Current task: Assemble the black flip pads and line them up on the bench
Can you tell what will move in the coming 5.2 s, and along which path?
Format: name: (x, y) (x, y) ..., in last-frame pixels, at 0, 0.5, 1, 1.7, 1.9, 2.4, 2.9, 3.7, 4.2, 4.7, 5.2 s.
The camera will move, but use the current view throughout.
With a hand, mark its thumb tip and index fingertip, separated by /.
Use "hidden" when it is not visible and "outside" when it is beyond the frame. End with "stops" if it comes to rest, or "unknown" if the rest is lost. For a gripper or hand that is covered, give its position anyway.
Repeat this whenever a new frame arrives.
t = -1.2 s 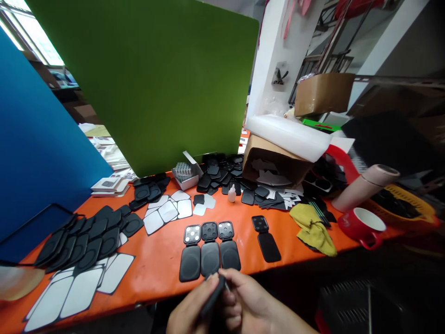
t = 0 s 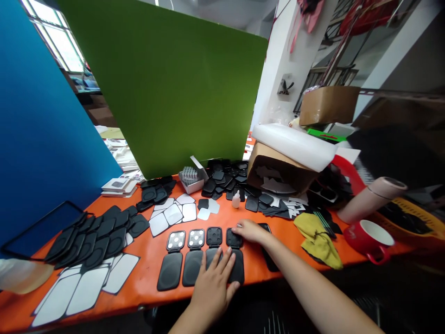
black flip pad: (236, 256) (227, 272) (218, 271) (220, 268) (217, 272) (216, 271) (217, 280) (207, 292) (210, 296) (194, 301) (206, 310)
small metal tool: hidden hidden (221, 255) (217, 268) (218, 266) (217, 271) (222, 257) (214, 268) (215, 275) (216, 283) hidden
left hand: (234, 282)/(237, 255) (223, 260)/(225, 247) (223, 274)/(217, 252) (224, 275)/(225, 256) (220, 282)/(221, 256) (224, 278)/(227, 260) (215, 269)/(215, 254) (209, 283)/(207, 263) (204, 309)/(212, 278) (195, 285)/(196, 280) (205, 314)/(210, 293)
right hand: (232, 230)/(239, 233) (231, 230)/(233, 237) (222, 257)/(221, 261) (214, 273)/(218, 275) (220, 268)/(216, 272) (213, 279)/(217, 281) (222, 255)/(218, 265) (216, 260)/(211, 275) (215, 273)/(220, 290) (214, 270)/(208, 290) (214, 282)/(214, 299)

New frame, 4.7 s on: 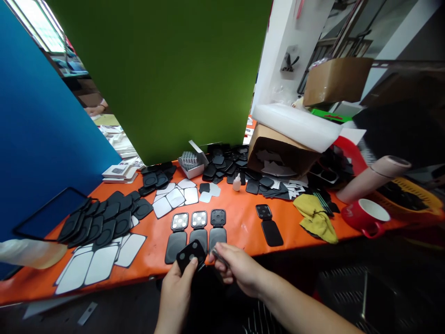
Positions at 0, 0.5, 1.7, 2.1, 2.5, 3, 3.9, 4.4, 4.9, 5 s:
black flip pad: (197, 270) (208, 277) (239, 226) stops
black flip pad: (218, 233) (218, 233) (218, 233) (218, 224) (225, 231) (226, 238) (219, 244) (220, 245) (221, 258) (221, 253)
small metal tool: (218, 255) hidden hidden hidden (233, 230) (223, 234) (220, 241) (220, 251) (225, 241) (222, 240)
left hand: (198, 257)/(199, 254) (208, 280)/(212, 264) (223, 242)/(223, 230) (221, 239)/(212, 218) (220, 243)/(224, 230) (222, 255)/(219, 233) (220, 253)/(220, 232) (224, 256)/(222, 235) (221, 252)/(218, 236) (221, 252)/(216, 235)
right hand: (216, 244)/(210, 261) (216, 254)/(216, 269) (243, 224)/(248, 228) (252, 226)/(247, 223) (234, 232)/(230, 234) (226, 237)/(224, 240) (219, 246)/(217, 248) (215, 256)/(222, 261) (227, 234)/(223, 247) (225, 238)/(222, 248)

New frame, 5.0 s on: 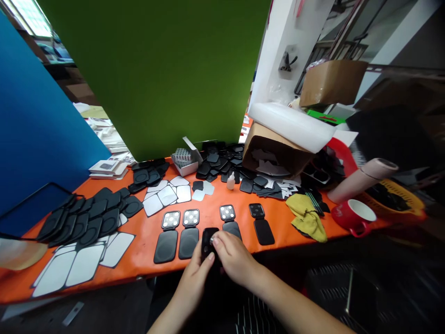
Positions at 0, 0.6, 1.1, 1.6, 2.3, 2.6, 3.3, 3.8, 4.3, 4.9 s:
black flip pad: (210, 255) (211, 259) (202, 259) (209, 270) (210, 271) (217, 269) (214, 225) stops
black flip pad: (261, 225) (261, 225) (261, 225) (261, 225) (261, 225) (261, 225) (261, 225) (264, 226) (237, 248) (227, 251)
small metal tool: (213, 240) (217, 248) hidden hidden hidden hidden hidden hidden (245, 245) (253, 231)
left hand: (212, 252)/(208, 235) (214, 268)/(213, 247) (204, 261)/(206, 244) (204, 275)/(209, 252) (206, 281)/(212, 262) (211, 279)/(219, 263) (224, 244)/(225, 224) (223, 246)/(226, 228) (235, 250)/(235, 236) (227, 250)/(227, 238)
right hand: (217, 238)/(214, 248) (209, 247)/(212, 257) (211, 243)/(213, 258) (211, 247)/(213, 262) (216, 251)/(218, 269) (220, 250)/(227, 267) (263, 223)/(259, 226) (258, 223)/(265, 221) (236, 247)/(229, 246) (256, 227)/(249, 231)

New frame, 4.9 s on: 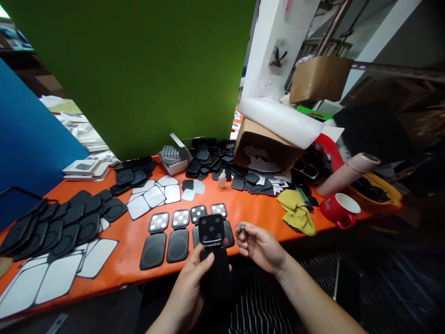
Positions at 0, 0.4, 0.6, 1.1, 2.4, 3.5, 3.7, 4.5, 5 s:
black flip pad: (215, 255) (215, 254) (219, 257) (228, 268) (218, 278) (201, 259) (204, 259) (208, 255) (203, 254)
small metal tool: (243, 230) (242, 225) (240, 228) (238, 229) (225, 245) (210, 246) (209, 243) (207, 257) (203, 253)
left hand: (216, 253)/(217, 239) (217, 256)/(219, 242) (221, 259)/(219, 241) (210, 256)/(214, 245) (209, 258)/(205, 264) (207, 262)/(202, 242) (209, 267)/(206, 242) (213, 266)/(211, 242) (208, 267)/(201, 238)
right hand: (247, 226)/(240, 231) (238, 225)/(234, 229) (230, 226)/(230, 235) (227, 229)/(230, 240) (213, 240)/(212, 253) (212, 243)/(210, 249) (211, 244)/(209, 246) (197, 261)/(208, 262) (204, 257)/(206, 260)

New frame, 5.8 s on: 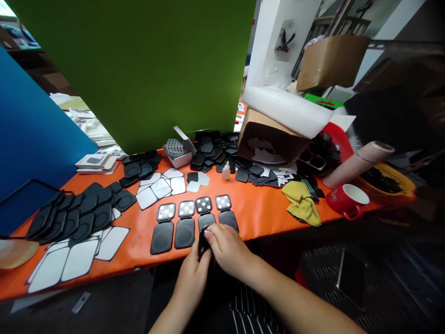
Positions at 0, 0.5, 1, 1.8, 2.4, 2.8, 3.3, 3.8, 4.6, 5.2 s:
black flip pad: (205, 248) (206, 254) (202, 255) (191, 257) (212, 266) (226, 261) (210, 249) (218, 249) (236, 282) (229, 269)
small metal tool: (208, 233) (208, 245) (206, 247) (202, 250) (219, 244) (231, 240) (244, 235) (238, 247) (254, 254) (264, 258)
left hand: (208, 245)/(205, 228) (210, 255)/(211, 239) (203, 257)/(204, 238) (192, 247)/(194, 243) (209, 281)/(221, 262) (223, 274)/(236, 257) (211, 237)/(210, 231) (221, 237)/(220, 233) (229, 299)/(251, 282) (229, 262)/(228, 251)
right hand: (209, 234)/(207, 240) (202, 248)/(206, 255) (209, 238)/(210, 253) (203, 248)/(201, 262) (218, 246)/(219, 262) (231, 242)/(226, 252) (247, 223)/(241, 237) (243, 243)/(237, 254) (242, 265)/(245, 285) (264, 247)/(260, 261)

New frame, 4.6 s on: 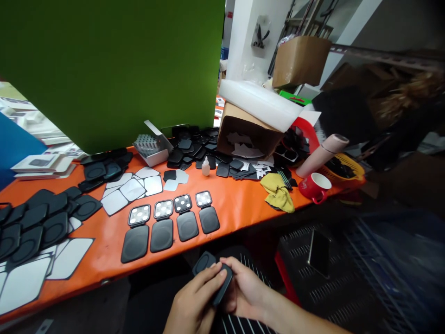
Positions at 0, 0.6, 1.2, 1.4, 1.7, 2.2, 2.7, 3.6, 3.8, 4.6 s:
black flip pad: (215, 277) (209, 266) (210, 255) (220, 247) (223, 218) (232, 214) (223, 209) stops
small glue bottle: (206, 167) (206, 167) (206, 167) (206, 167) (206, 167) (206, 167) (206, 167) (231, 182) stops
small metal tool: (233, 247) (243, 249) (246, 234) stops
left hand: (207, 296)/(228, 275) (208, 259)/(207, 247) (216, 243)/(207, 233) (222, 236)/(216, 226) (207, 216)/(204, 206) (221, 207)/(217, 192) (227, 232)/(229, 213) (225, 230)/(229, 213) unknown
right hand: (221, 259)/(224, 278) (243, 239)/(240, 252) (243, 235)/(242, 246) (233, 248)/(229, 253) (232, 204)/(230, 210) (228, 194)/(225, 198) (224, 180)/(223, 178) (228, 177)/(227, 181) stops

